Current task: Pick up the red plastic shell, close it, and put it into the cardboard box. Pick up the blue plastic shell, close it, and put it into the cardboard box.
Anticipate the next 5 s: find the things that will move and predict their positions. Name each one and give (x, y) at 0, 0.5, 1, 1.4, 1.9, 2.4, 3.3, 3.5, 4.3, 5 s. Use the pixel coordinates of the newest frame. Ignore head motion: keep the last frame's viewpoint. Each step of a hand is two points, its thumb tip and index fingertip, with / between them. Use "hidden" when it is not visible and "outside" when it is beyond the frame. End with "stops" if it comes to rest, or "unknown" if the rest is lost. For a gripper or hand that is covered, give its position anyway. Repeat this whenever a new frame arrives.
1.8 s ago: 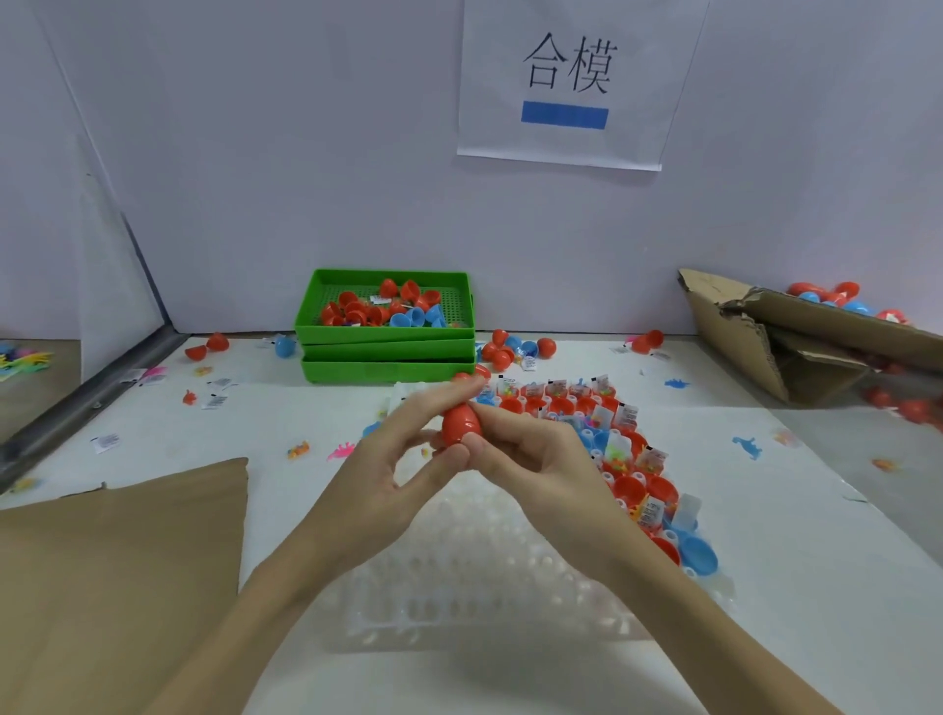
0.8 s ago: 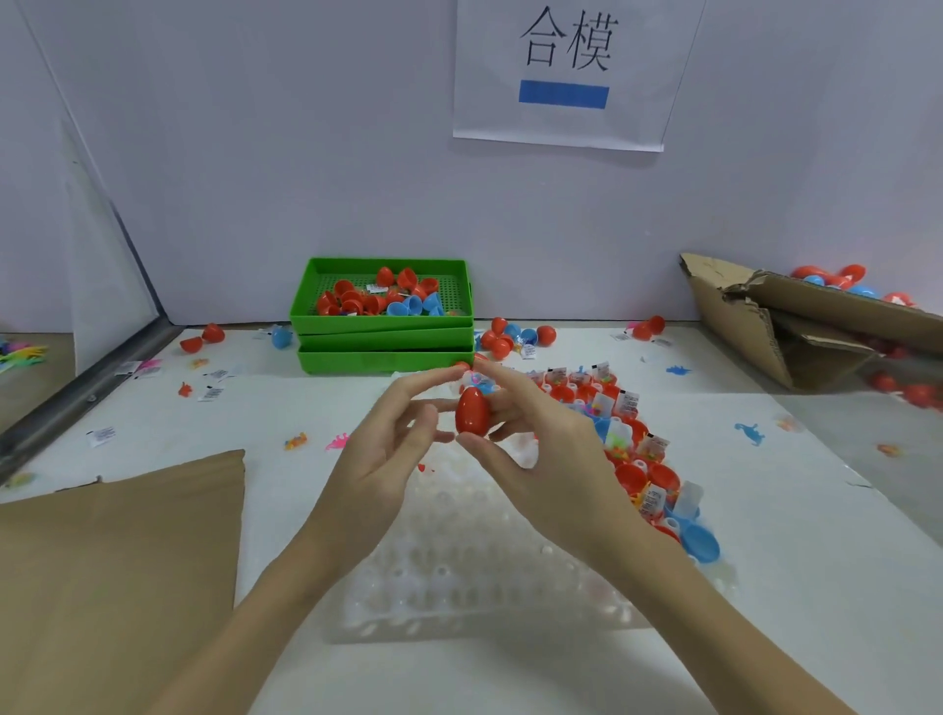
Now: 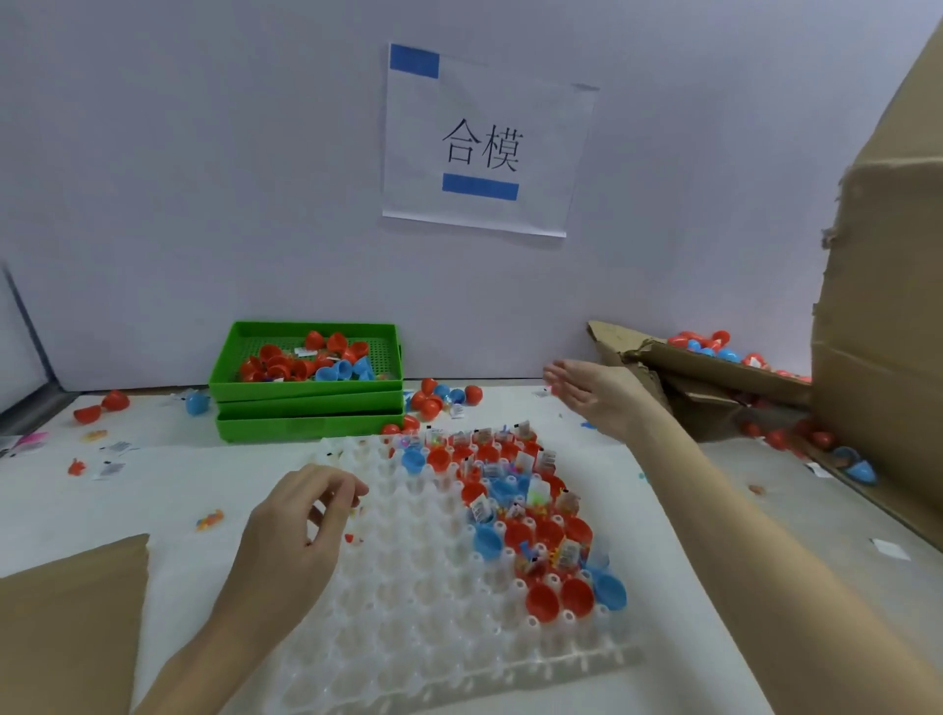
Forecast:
blue plastic egg shell: (413, 457) (400, 453) (376, 475) (371, 519) (403, 490) (391, 496) (387, 501) (381, 505) (388, 498) (385, 509)
left hand: (342, 490)/(367, 499) (360, 506)/(373, 518) (352, 479)/(342, 456) (365, 494)/(367, 489) (386, 505)/(403, 485) (368, 489)/(391, 475) (397, 503)/(393, 483) (385, 500)/(385, 486) (394, 511)/(390, 463) (404, 518)/(397, 458)
right hand: (565, 370)/(556, 370) (408, 454)/(406, 451) (411, 476)/(404, 465) (401, 513)/(392, 509) (411, 488)/(417, 466) (400, 492)/(409, 470) (414, 482)/(408, 463) (397, 498)/(396, 474) (402, 497)/(401, 473) (402, 490)/(361, 488)

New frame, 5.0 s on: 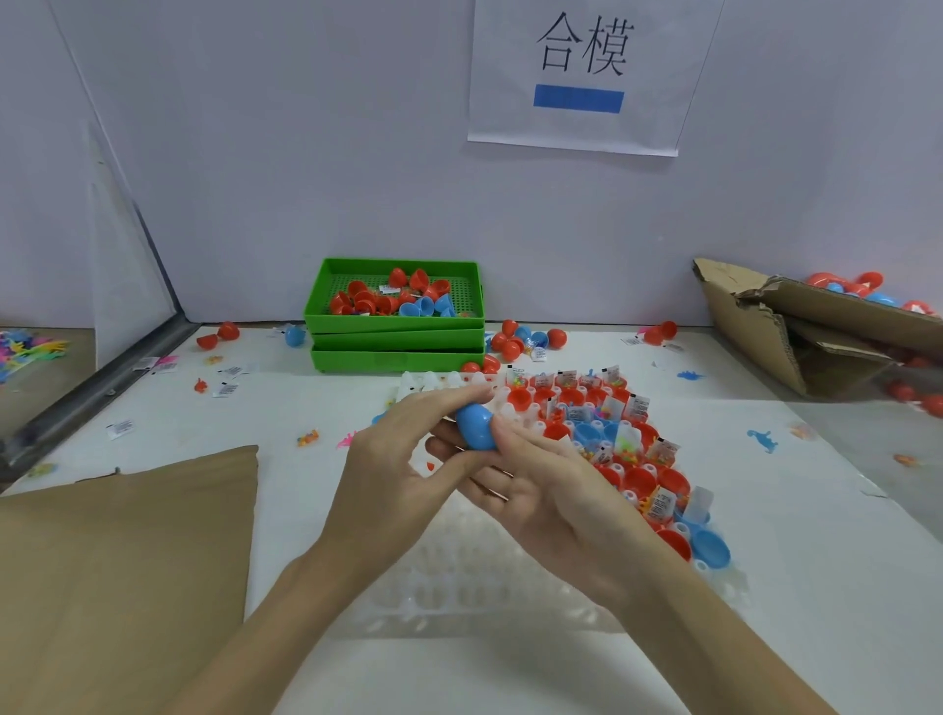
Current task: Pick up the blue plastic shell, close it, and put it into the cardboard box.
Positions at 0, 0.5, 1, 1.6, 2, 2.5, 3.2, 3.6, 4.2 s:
blue plastic egg shell: (476, 426) (481, 430) (476, 439) (484, 425) (489, 444) (484, 437) (594, 298) hidden hidden
left hand: (490, 446)/(482, 386) (490, 446)/(478, 398) (494, 455)/(479, 418) (485, 448)/(502, 391) (483, 433)/(485, 422) (482, 427)/(492, 424) (407, 376)/(434, 385) (415, 398)/(435, 413) (432, 412)/(448, 441)
right hand: (488, 418)/(446, 414) (493, 410)/(443, 425) (481, 425)/(435, 429) (487, 418)/(462, 412) (460, 466)/(492, 421) (463, 461)/(471, 412) (585, 304)/(588, 287) (593, 322)/(586, 319) (522, 389)/(518, 387)

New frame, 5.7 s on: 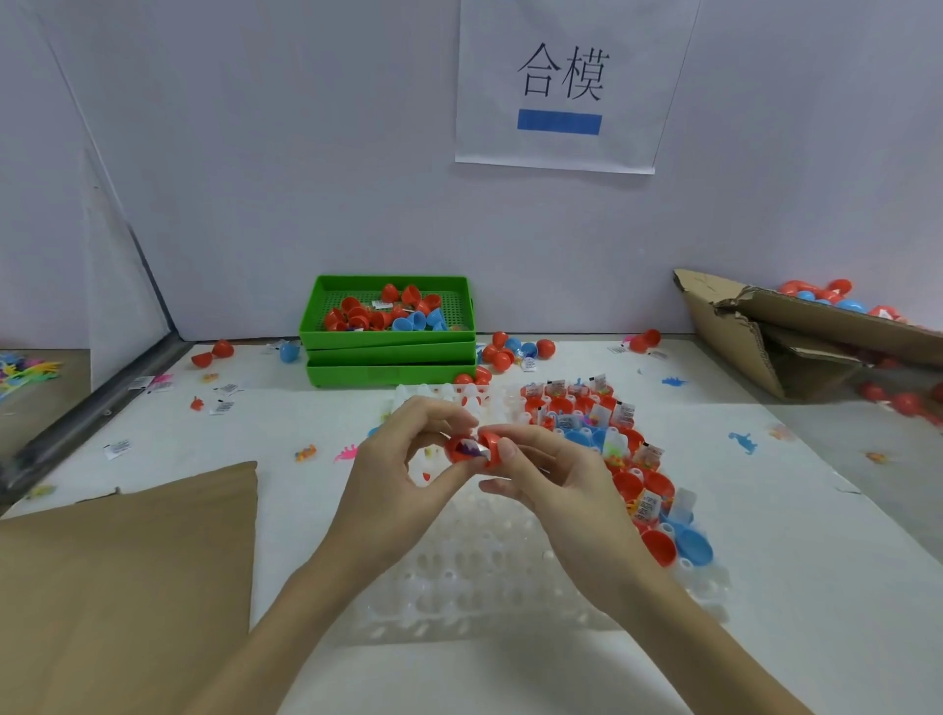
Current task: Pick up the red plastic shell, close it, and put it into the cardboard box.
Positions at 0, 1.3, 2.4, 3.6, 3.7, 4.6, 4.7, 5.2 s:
left hand: (483, 456)/(475, 421) (494, 462)/(489, 421) (493, 477)/(493, 430) (496, 473)/(500, 435) (491, 473)/(497, 432) (494, 474)/(496, 434) (487, 472)/(495, 433) (486, 465)/(497, 422)
right hand: (501, 436)/(482, 423) (509, 424)/(502, 448) (501, 441)/(452, 461) (496, 439)/(441, 458) (495, 439)/(440, 454) (503, 440)/(447, 457) (500, 436)/(445, 449) (490, 432)/(447, 438)

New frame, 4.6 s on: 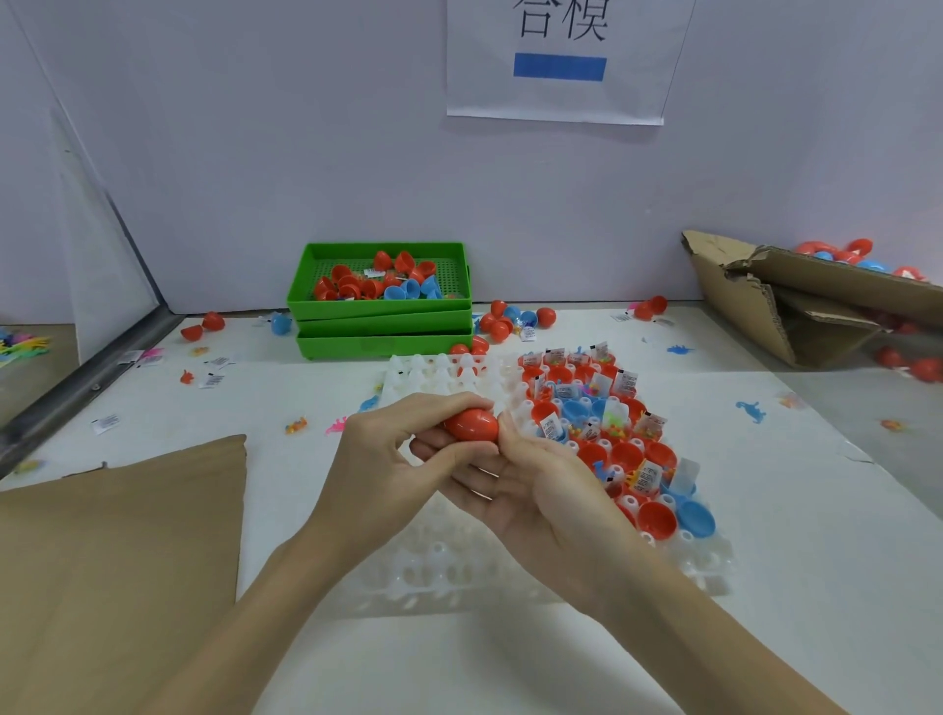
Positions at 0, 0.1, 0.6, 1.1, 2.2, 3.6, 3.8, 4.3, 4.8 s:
red plastic egg shell: (471, 425) (472, 424) (473, 417) (500, 409) (480, 426) hidden hidden hidden hidden
red plastic egg shell: (532, 373) (532, 373) (532, 373) (532, 373) (532, 373) (532, 373) (532, 373) (528, 370) (520, 349)
left hand: (484, 445)/(487, 403) (477, 443)/(485, 402) (476, 435)/(487, 391) (451, 392)/(487, 381) (462, 398)/(519, 435) (416, 381)/(446, 429) (421, 389)/(446, 435) (425, 388)/(448, 440) (428, 400)/(442, 427)
right hand: (495, 410)/(435, 427) (491, 405)/(431, 419) (477, 400)/(433, 407) (465, 433)/(481, 376) (458, 444)/(462, 392) (564, 314)/(557, 315) (553, 359)/(544, 354) (546, 371)/(530, 364) (537, 355)/(526, 346)

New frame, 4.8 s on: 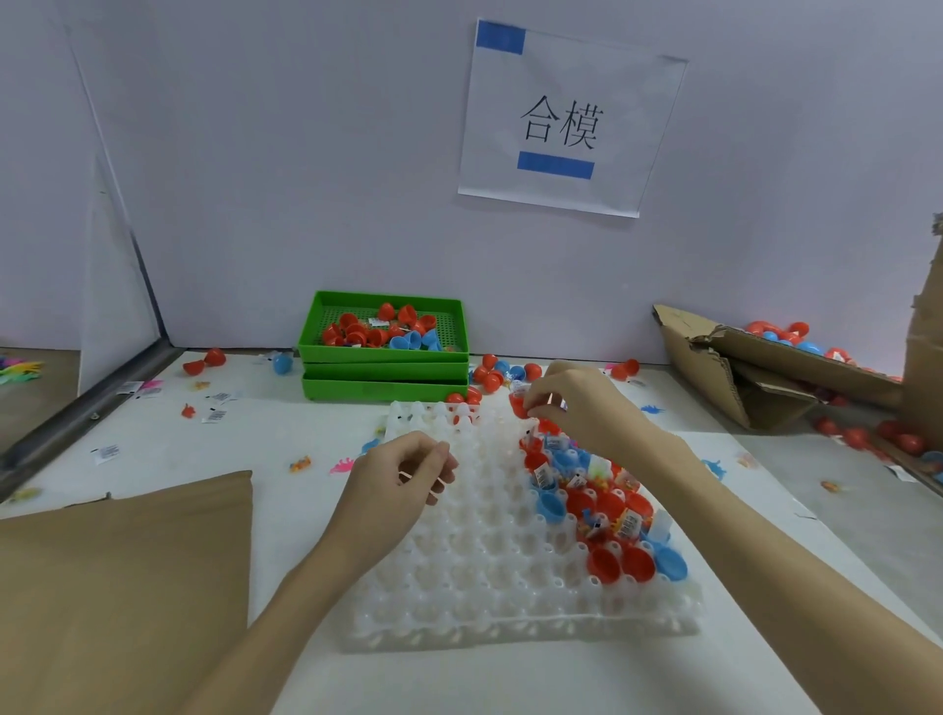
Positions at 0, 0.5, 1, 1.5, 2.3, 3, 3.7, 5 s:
red plastic egg shell: (522, 404) (453, 465) (476, 450) (481, 446) (484, 441) (470, 450) stops
left hand: (438, 446)/(450, 472) (453, 438)/(450, 433) (460, 438)/(457, 435) (468, 455)/(475, 431) (468, 451)/(475, 434) (486, 465)/(469, 422) (482, 467)/(470, 421) (482, 469)/(479, 425)
right hand: (532, 409)/(521, 400) (471, 479)/(457, 471) (487, 450)/(485, 428) (492, 457)/(487, 427) (506, 441)/(488, 416) (488, 461)/(484, 422) (490, 459)/(478, 426) (485, 452)/(467, 442)

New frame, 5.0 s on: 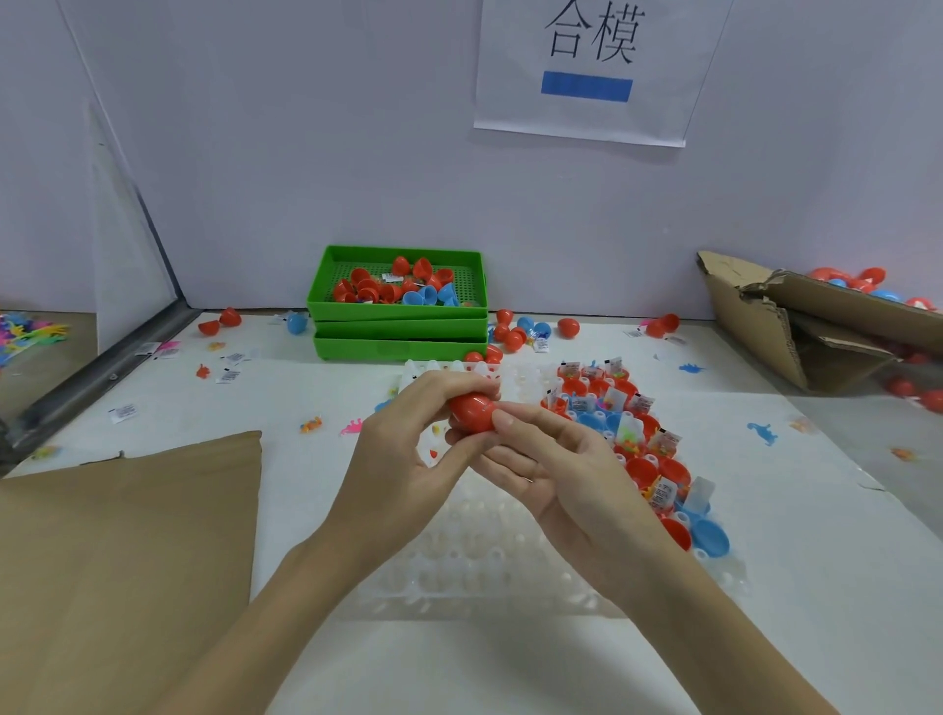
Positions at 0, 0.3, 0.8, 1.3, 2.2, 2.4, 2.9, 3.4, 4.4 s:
red plastic egg shell: (473, 413) (473, 406) (478, 413) (480, 413) (483, 412) (488, 404) (492, 427) (495, 416) (498, 424)
left hand: (492, 431)/(490, 382) (489, 425)/(488, 361) (488, 425)/(496, 387) (496, 421)/(494, 392) (498, 430)/(490, 388) (503, 431)/(501, 374) (483, 413)/(504, 412) (484, 401)/(504, 390) (496, 404)/(518, 422)
right hand: (494, 413)/(475, 401) (497, 411)/(479, 402) (495, 414)/(459, 403) (501, 408)/(446, 423) (498, 414)/(445, 428) (513, 401)/(464, 408) (480, 446)/(498, 366) (481, 434)/(485, 370) (478, 444)/(484, 390)

